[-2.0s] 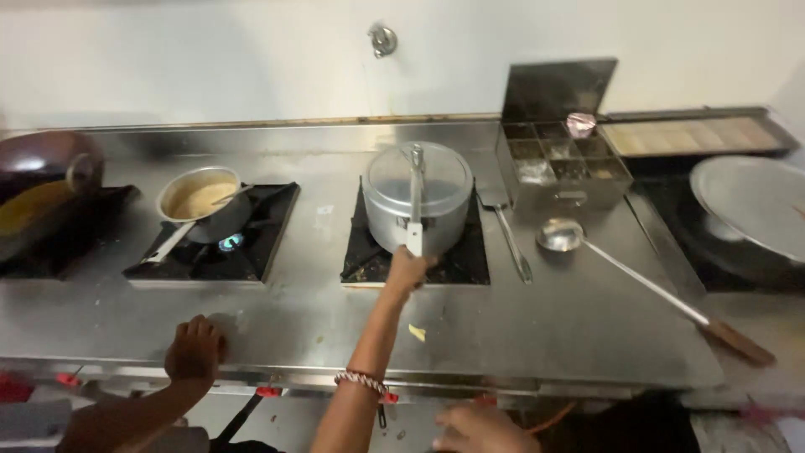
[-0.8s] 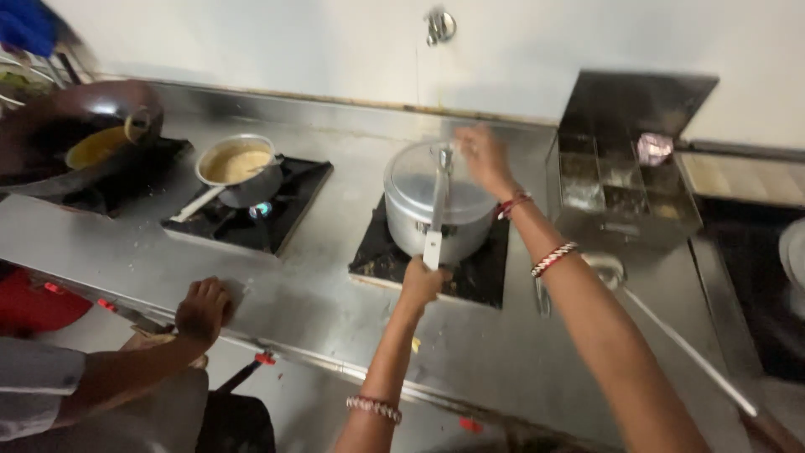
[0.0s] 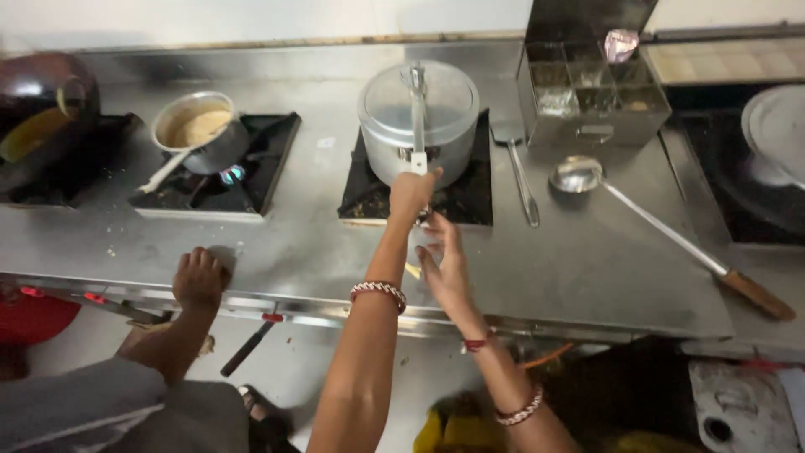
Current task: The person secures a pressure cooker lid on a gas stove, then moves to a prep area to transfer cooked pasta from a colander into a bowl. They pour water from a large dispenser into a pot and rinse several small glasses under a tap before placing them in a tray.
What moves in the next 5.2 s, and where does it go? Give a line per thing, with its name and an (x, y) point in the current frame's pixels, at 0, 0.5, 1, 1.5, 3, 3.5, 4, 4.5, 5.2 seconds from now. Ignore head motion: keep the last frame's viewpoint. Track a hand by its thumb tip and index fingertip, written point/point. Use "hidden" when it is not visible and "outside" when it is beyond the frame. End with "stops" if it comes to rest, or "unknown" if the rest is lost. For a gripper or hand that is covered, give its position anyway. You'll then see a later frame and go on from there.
pressure cooker lid: (419, 103) (415, 109) (411, 114) (420, 110) (419, 112) (418, 107) (415, 107) (407, 97) (397, 100)
left hand: (439, 169)/(424, 188) (419, 164)/(423, 195) (397, 169)/(427, 183) (403, 163)/(437, 195) (414, 176)/(419, 178) (422, 180)/(424, 183) (422, 164)/(399, 176) (423, 153)/(413, 180) (427, 180)/(421, 186)
right hand: (416, 253)/(431, 218) (426, 194)/(420, 195) (418, 199)/(408, 187) (420, 200)/(413, 189) (410, 196)/(402, 186) (416, 198)/(409, 185) (404, 194)/(402, 184) (412, 217)/(410, 180) (427, 97)/(427, 89)

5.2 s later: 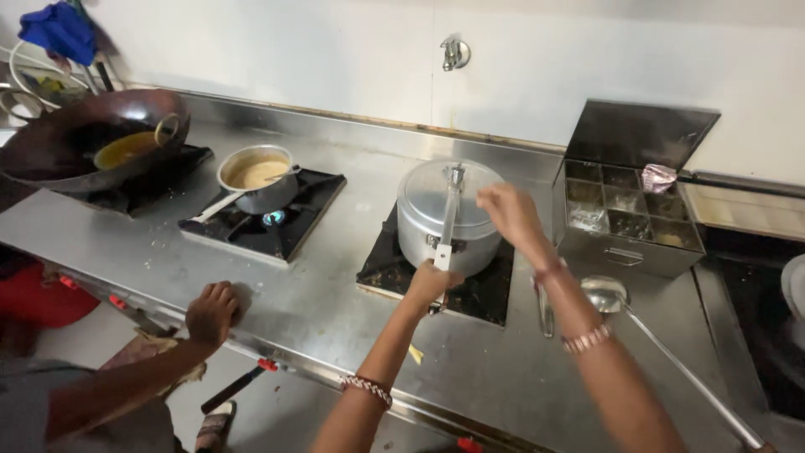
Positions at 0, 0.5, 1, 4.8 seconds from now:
pressure cooker lid: (450, 199) (458, 202) (458, 197) (520, 245)
red stove knob: (468, 444) hidden hidden (502, 436)
right hand: (478, 206)/(480, 198) (464, 182)/(467, 171) (463, 175)/(467, 157) (506, 437)/(501, 441)

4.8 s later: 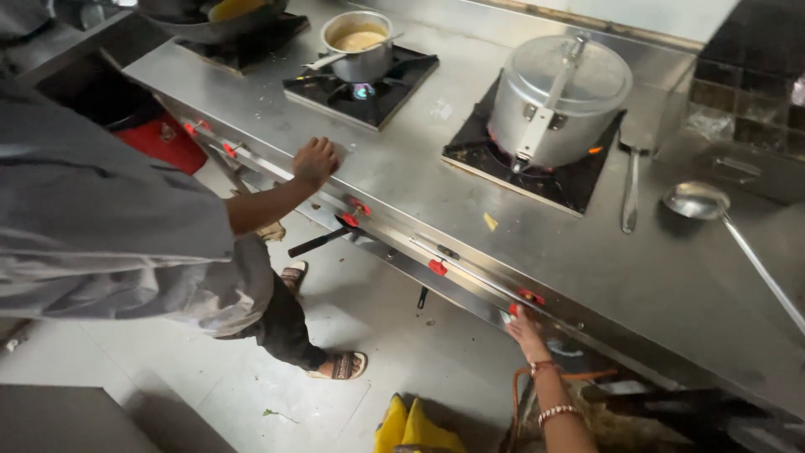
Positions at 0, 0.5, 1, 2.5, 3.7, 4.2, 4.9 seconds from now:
red stove knob: (516, 310) (543, 307) (535, 306) hidden hidden hidden hidden
right hand: (519, 306)/(514, 312) (550, 301)/(539, 301) (548, 302)/(534, 302) (448, 345)/(453, 350) (257, 268)/(254, 254) (185, 176)/(174, 160) (49, 81)/(51, 67)

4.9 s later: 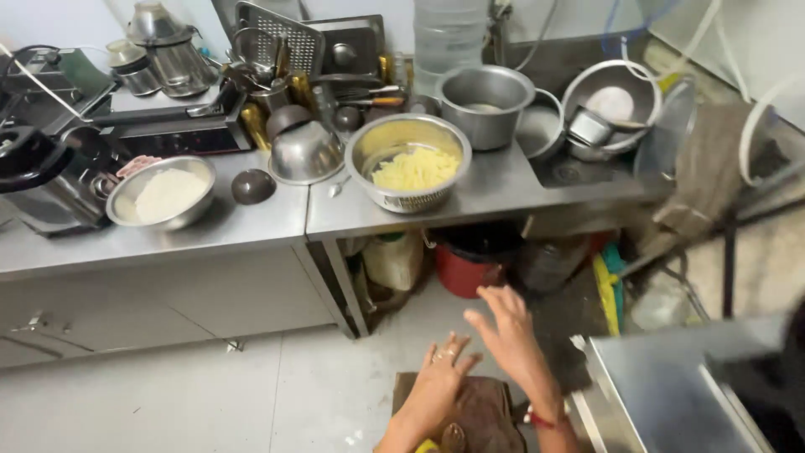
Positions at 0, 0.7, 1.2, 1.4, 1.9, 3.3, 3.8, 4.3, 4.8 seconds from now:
round steel colander: (407, 161) (416, 165) (369, 165) (395, 149) (379, 150) (378, 153) (388, 177) (393, 176) (388, 164)
steel mixing bowl: (306, 152) (306, 152) (306, 152) (306, 152) (306, 152) (306, 152) (306, 152) (306, 152) (276, 138)
small steel spoon: (337, 187) (337, 187) (337, 187) (337, 187) (337, 187) (337, 187) (299, 137) (304, 119) (311, 99)
cooked penne pasta: (415, 170) (419, 176) (373, 161) (396, 150) (376, 168) (375, 174) (386, 196) (390, 196) (385, 187)
left hand: (474, 385)/(480, 349) (373, 190)/(360, 188) (326, 199)/(318, 195) (343, 187)/(328, 181) (331, 191)/(318, 195) (322, 191)/(317, 204) (306, 181)/(301, 181) (282, 123)/(277, 108) (255, 140)/(234, 131)
right hand: (473, 312)/(484, 286) (463, 175)/(480, 160) (440, 198)/(448, 182) (455, 180)/(463, 180) (430, 171)/(432, 162) (438, 185)/(432, 190) (440, 190)/(436, 199) (444, 190)/(441, 198) (445, 185)/(444, 184)

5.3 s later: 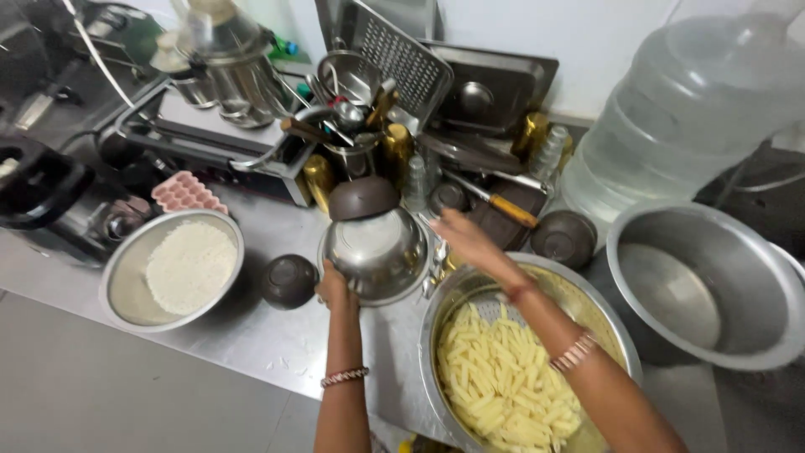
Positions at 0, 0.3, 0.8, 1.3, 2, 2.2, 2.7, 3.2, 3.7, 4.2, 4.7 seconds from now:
round steel colander: (531, 359) (531, 359) (531, 359) (531, 359) (531, 359) (531, 359) (516, 387) (521, 395) (448, 450) (501, 363) (512, 230)
steel mixing bowl: (375, 254) (386, 257) (382, 244) (377, 248) (386, 247) (383, 237) (591, 230) (604, 358) outside (527, 370) (527, 370)
cooked penne pasta: (506, 380) (506, 380) (506, 380) (506, 380) (506, 380) (506, 380) (498, 385) (489, 387) (418, 372) (466, 323) (495, 272)
left hand: (326, 258)/(330, 281) (327, 271)/(340, 272) (320, 262)/(335, 245) (307, 271)/(324, 256) (309, 269)/(330, 254) (306, 262)/(329, 247) (433, 332)/(417, 311) (418, 358)/(415, 313) (362, 327)/(358, 272) (395, 273)/(398, 211) (442, 263)/(480, 225)
right hand: (434, 226)/(445, 214) (397, 215)/(418, 208) (405, 194)/(414, 198) (434, 191)/(433, 210) (433, 198)/(437, 201) (443, 195)/(436, 206) (691, 244)/(681, 229) unknown

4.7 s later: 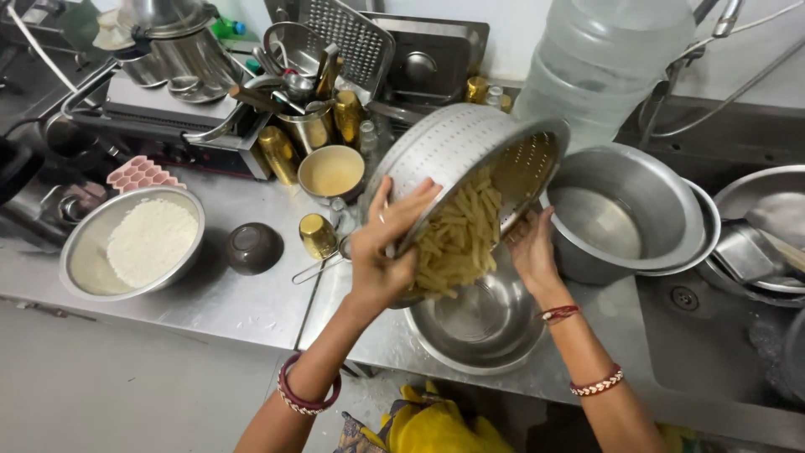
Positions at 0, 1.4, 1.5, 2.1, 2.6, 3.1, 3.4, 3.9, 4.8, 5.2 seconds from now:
round steel colander: (463, 195) (514, 155) (532, 167) (570, 182) outside (724, 341) (676, 360) (637, 334) (557, 341) (557, 341)
steel mixing bowl: (478, 320) (478, 320) (478, 320) (478, 320) (478, 320) (478, 320) (478, 320) (387, 350) (314, 380) (311, 379)
cooked penne pasta: (455, 239) (493, 323) (493, 323) (493, 323) (493, 323) (493, 323) (493, 323) (393, 352) (314, 381) (309, 383)
left hand: (406, 240)/(434, 197) (395, 229)/(370, 244) (405, 234)/(386, 245) (429, 240)/(417, 245) (637, 282)/(623, 229) (541, 274)/(524, 245) (464, 297)/(445, 274) (321, 350)/(288, 338) (281, 406)/(271, 383) (294, 432)/(291, 392)
right hand: (551, 207)/(515, 200) (531, 244)/(566, 224) (476, 254)/(481, 233) (487, 311)/(493, 290) (642, 330)/(636, 321) (723, 421)/(720, 418) (716, 423)/(712, 414) (634, 341)/(620, 341) (419, 353)/(418, 349) (413, 356)/(418, 358)

